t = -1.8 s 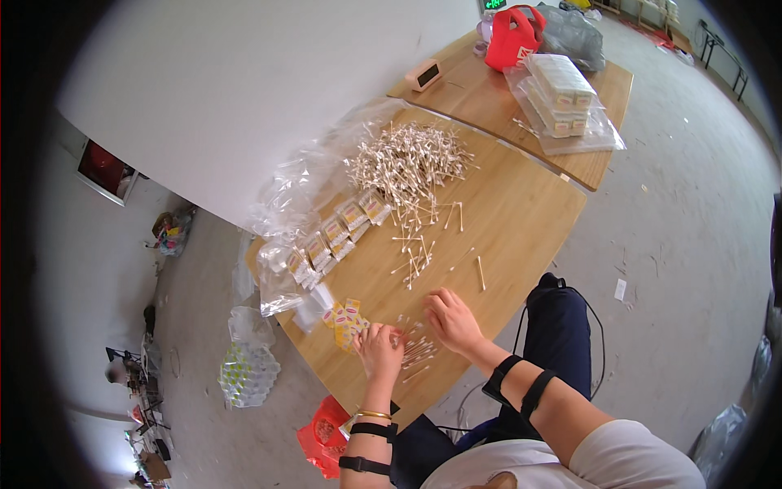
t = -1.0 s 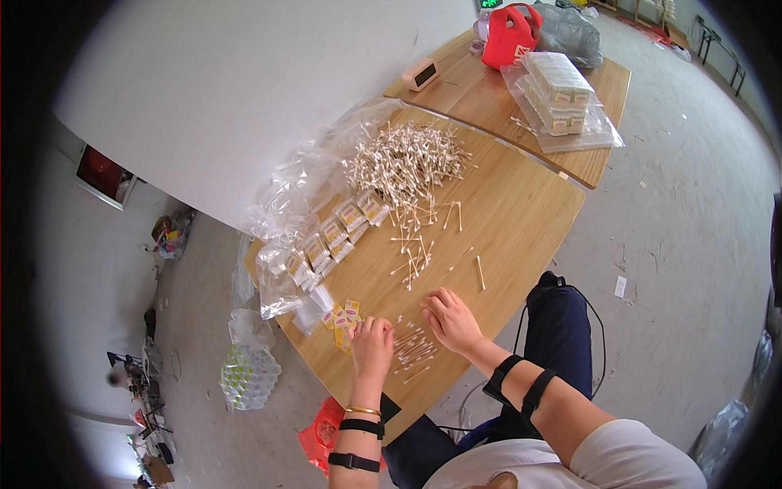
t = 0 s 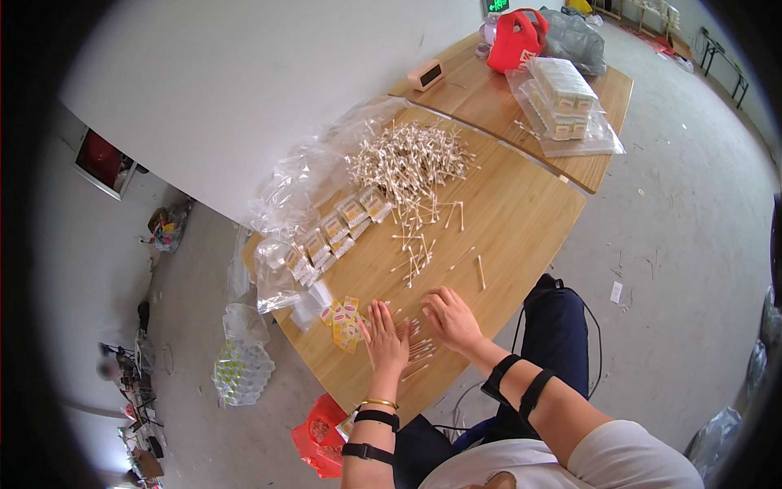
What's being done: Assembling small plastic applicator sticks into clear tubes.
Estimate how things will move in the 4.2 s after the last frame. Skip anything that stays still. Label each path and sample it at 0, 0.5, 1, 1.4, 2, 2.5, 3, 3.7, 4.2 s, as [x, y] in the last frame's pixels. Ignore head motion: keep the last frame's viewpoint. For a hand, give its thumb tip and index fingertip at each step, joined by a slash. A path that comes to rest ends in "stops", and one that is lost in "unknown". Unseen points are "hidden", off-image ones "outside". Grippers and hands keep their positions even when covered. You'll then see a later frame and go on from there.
large bunch of cotton swabs: [415, 350] [414, 345] [416, 343] [413, 344] [401, 338] [413, 337] [412, 340] [413, 342] [414, 346]
left hand: [408, 322]/[379, 302] [431, 343]/[403, 319] [432, 361]/[397, 333] [420, 359]/[380, 325] [413, 343]/[382, 324] [451, 354]/[415, 329] [442, 356]/[410, 334] [439, 352]/[409, 335] [441, 358]/[413, 335]
right hand: [427, 311]/[426, 302] [429, 310]/[427, 301] [431, 308]/[428, 301] [432, 308]/[427, 301] [402, 334]/[393, 318] [446, 309]/[439, 297] [443, 311]/[437, 299] stops

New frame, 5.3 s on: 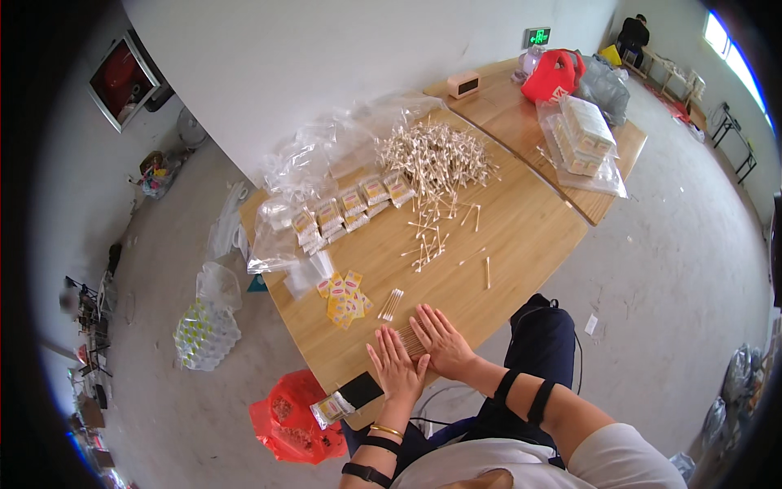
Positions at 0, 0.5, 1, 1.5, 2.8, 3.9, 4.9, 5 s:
clear swab packet with yellow label: [331, 408] [331, 408] [331, 408] [331, 408] [331, 408] [346, 397] [328, 410] [328, 409]
large bunch of cotton swabs: [413, 341] [410, 340] [412, 339] [409, 337] [406, 339] [359, 388] stops
right hand: [416, 353]/[414, 316] [417, 352]/[414, 315] [423, 353]/[429, 312] [425, 353]/[425, 311] [406, 356]/[408, 318] [371, 397]/[355, 371] stops

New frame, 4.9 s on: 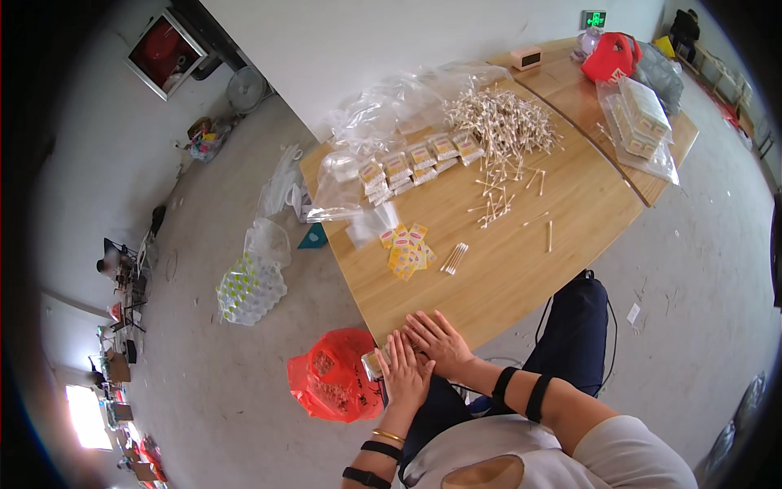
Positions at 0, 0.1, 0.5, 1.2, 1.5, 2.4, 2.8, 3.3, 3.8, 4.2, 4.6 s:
clear swab packet with yellow label: [376, 363] [376, 363] [377, 364] [390, 354] [390, 354] [385, 358] [384, 357] [371, 365] [333, 376] [348, 394] [390, 431]
large bunch of cotton swabs: [408, 351] [409, 349] [411, 347] [410, 343] [403, 347] [390, 356] hidden hidden hidden hidden hidden
left hand: [434, 359]/[403, 334] [435, 359]/[402, 335] [435, 361]/[403, 337] [362, 343]/[378, 349] [360, 345]/[379, 347] [358, 352]/[379, 354] [384, 353]/[383, 351] [386, 353]/[384, 351] [349, 365]/[346, 360] [349, 388]/[349, 364] [401, 387]/[391, 374]
right hand: [416, 356]/[406, 326] [416, 354]/[406, 325] [419, 355]/[409, 325] [419, 355]/[408, 324] [410, 361]/[402, 327] [406, 363]/[402, 329] [404, 353]/[398, 336] [404, 363]/[391, 360] [362, 365]/[359, 361] [369, 362]/[369, 356] [407, 396]/[391, 390]

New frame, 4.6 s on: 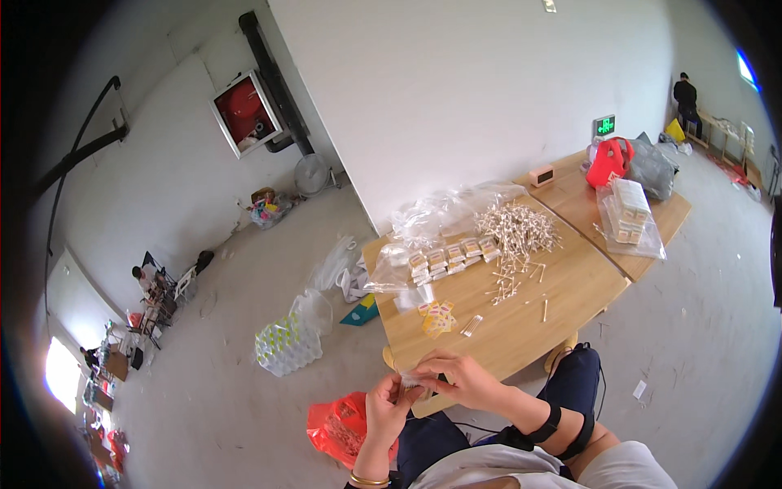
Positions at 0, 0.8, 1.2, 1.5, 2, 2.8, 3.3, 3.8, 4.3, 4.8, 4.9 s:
clear swab packet with yellow label: [413, 384] [430, 381] [438, 381] [442, 380] [448, 378] [455, 376] [460, 374] [462, 357] [450, 266] [438, 253] [438, 253]
left hand: [421, 389]/[415, 379] [421, 378]/[412, 370] [418, 372]/[415, 365] [418, 370]/[418, 367] [432, 367]/[426, 368] [453, 371]/[447, 376] [457, 379]/[453, 376] [470, 374]/[468, 374] [404, 330]/[398, 331] [404, 321]/[404, 328] [399, 320]/[400, 329]
right hand: [426, 382]/[416, 374] [441, 366]/[438, 360] [442, 361]/[437, 358] [445, 358]/[442, 357] [445, 363]/[446, 359] [461, 371]/[472, 371] [462, 375]/[471, 377] [465, 364]/[465, 367] [454, 270]/[457, 273] [454, 297]/[457, 299] [456, 309]/[458, 310]

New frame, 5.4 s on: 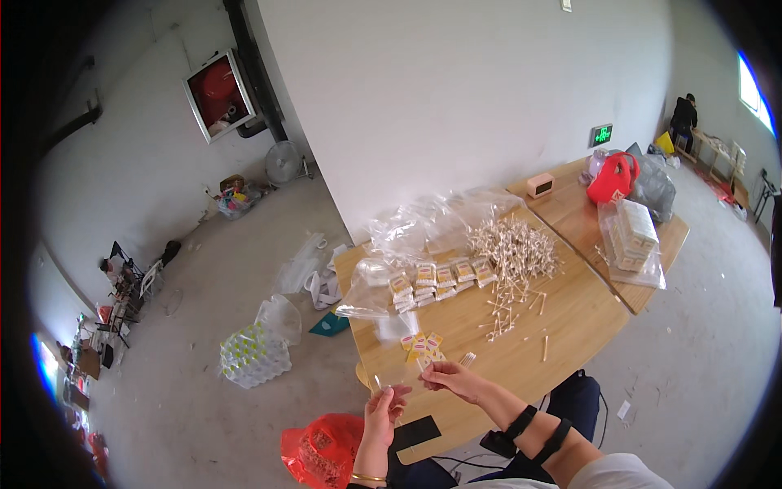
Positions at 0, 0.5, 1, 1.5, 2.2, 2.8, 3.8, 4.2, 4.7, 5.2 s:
small bunch of cotton swabs: [467, 362] [467, 362] [467, 362] [467, 362] [467, 362] [467, 362] [467, 362] [465, 361] [474, 377] [485, 382]
small empty clear bag: [390, 384] [421, 410] [421, 430] [417, 444] [412, 461] [364, 455] [380, 445] [387, 441] stops
loose handful of cotton swabs: [501, 325] [501, 325] [501, 325] [501, 325] [501, 325] [501, 325] [501, 325] [501, 325] [501, 325] [481, 346]
left hand: [387, 388]/[397, 387] [424, 414]/[421, 414] [415, 425]/[423, 427] [439, 441]/[406, 416] [432, 458]/[405, 433] [379, 457]/[361, 441] [438, 439]/[418, 410] [484, 386]/[462, 361] [489, 403]/[474, 376] [498, 412]/[487, 382]
right hand: [423, 372]/[419, 378] [427, 415]/[433, 411] [422, 431]/[434, 429] [426, 426]/[435, 425] [418, 440]/[426, 438] [456, 410]/[458, 417] [473, 397]/[473, 402] [535, 357]/[537, 353] [511, 335]/[503, 321] [489, 347]/[488, 342]

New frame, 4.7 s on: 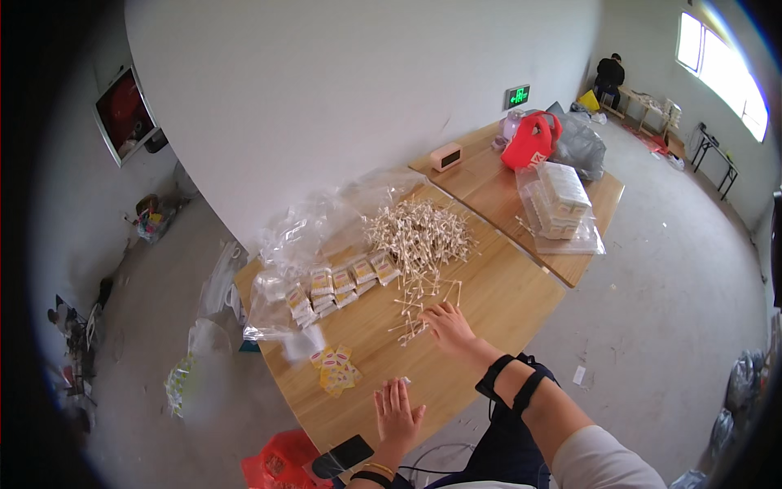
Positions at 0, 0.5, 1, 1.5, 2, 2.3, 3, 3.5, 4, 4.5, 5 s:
small bunch of cotton swabs: [398, 385] [411, 390] [412, 385] [411, 389] [412, 391] [414, 392] [411, 392] [411, 394] [410, 392] [413, 395] [414, 384]
loose handful of cotton swabs: [411, 326] [397, 351] [413, 365] [410, 368] [408, 370] [406, 371] [396, 373] [401, 364] [408, 368] [413, 370] [419, 372]
left hand: [424, 406]/[399, 381] [435, 416]/[415, 387] [424, 388]/[395, 363] [424, 393]/[397, 368] [427, 392]/[400, 366] [416, 386]/[396, 362] [404, 394]/[394, 393] [391, 384]/[386, 385] [414, 383]/[392, 357] [423, 402]/[402, 374] [428, 394]/[403, 367]
right hand: [432, 330]/[420, 318] [410, 347]/[408, 342] [422, 361]/[421, 357] [435, 343]/[435, 342] [412, 354]/[411, 353] [418, 368]/[416, 366] [411, 375]/[410, 372] [424, 372]/[425, 370] [418, 354]/[414, 351] [405, 360]/[403, 358] [475, 339]/[470, 334]

